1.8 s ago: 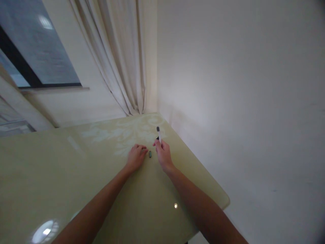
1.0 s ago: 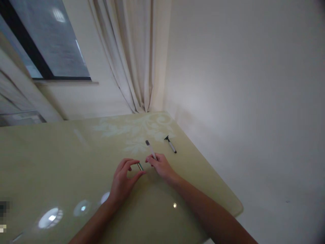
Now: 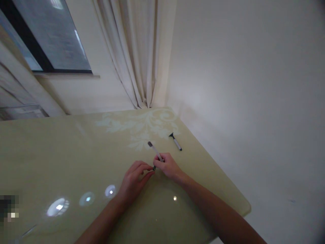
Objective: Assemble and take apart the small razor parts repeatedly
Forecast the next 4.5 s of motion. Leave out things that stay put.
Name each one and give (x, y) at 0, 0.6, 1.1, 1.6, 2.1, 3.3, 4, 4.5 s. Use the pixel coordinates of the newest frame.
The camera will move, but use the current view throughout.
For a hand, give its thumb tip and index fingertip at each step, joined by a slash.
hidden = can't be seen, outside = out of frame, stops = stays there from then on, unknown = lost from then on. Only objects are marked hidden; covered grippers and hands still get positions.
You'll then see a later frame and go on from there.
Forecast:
small razor blade cartridge: (154, 167) (151, 171) (146, 163) (138, 159) stops
white toothbrush with dark bristles: (159, 156) (156, 160) (155, 157) stops
left hand: (152, 172)/(152, 170) (153, 174)/(154, 163) (148, 167)/(146, 157) (142, 161)/(140, 153) stops
right hand: (154, 162)/(156, 165) (149, 167)/(150, 171) (151, 159)/(149, 165) (154, 157)/(149, 158) (154, 157)/(151, 158) (154, 158)/(152, 161) stops

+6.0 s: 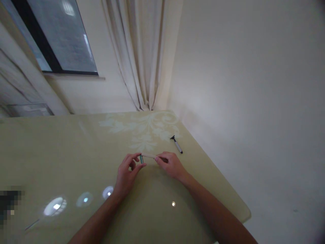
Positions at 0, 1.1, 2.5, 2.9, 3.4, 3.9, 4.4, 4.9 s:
right hand: (155, 158)/(156, 164) (155, 157)/(154, 159) (156, 154)/(156, 157) (155, 156)/(156, 161) (157, 154)/(157, 157) (157, 155)/(157, 159) (157, 156)/(156, 159) (156, 158)/(155, 160)

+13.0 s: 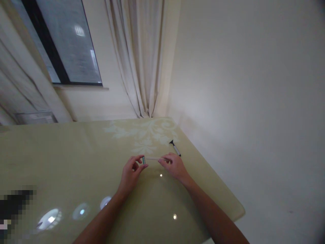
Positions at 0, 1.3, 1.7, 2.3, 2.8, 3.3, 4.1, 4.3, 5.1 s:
small razor blade cartridge: (144, 161) (144, 159) (145, 161) (146, 161) (163, 152) (164, 150) stops
white toothbrush with dark bristles: (157, 159) (156, 162) (157, 159) (162, 154) (185, 140) (186, 144) (187, 147) stops
left hand: (146, 164)/(144, 157) (146, 164)/(144, 157) (146, 164)/(144, 157) (146, 165)/(144, 157) (165, 153)/(163, 150) (166, 153)/(164, 148) (167, 152)/(165, 148) (167, 153)/(164, 147) (161, 168)/(159, 172)
right hand: (158, 160)/(159, 162) (157, 163)/(158, 165) (158, 161)/(160, 163) (162, 155)/(164, 161) (187, 144)/(184, 144) (190, 148)/(187, 147) stops

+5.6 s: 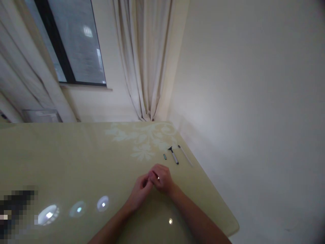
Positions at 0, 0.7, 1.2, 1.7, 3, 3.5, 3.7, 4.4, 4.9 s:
small razor blade cartridge: (165, 157) (165, 157) (165, 157) (165, 157) (165, 156) (120, 164) (116, 167) (116, 166) (118, 167)
black and silver razor handle: (174, 155) (174, 155) (174, 155) (174, 155) (173, 154) (173, 154) (173, 155) (173, 155) (159, 159)
left hand: (155, 176)/(150, 185) (154, 179)/(145, 189) (155, 176)/(147, 181) (154, 176)/(146, 180) (167, 158)/(164, 155) (122, 165)/(120, 162) (117, 167)/(115, 165) (116, 167)/(115, 164) (127, 165)/(126, 159)
right hand: (150, 172)/(152, 178) (152, 176)/(153, 184) (154, 167)/(155, 173) (152, 166)/(153, 168) (176, 151)/(176, 152) (174, 153)/(173, 152) (173, 155)/(173, 153) (174, 155)/(174, 155) (160, 162)/(160, 159)

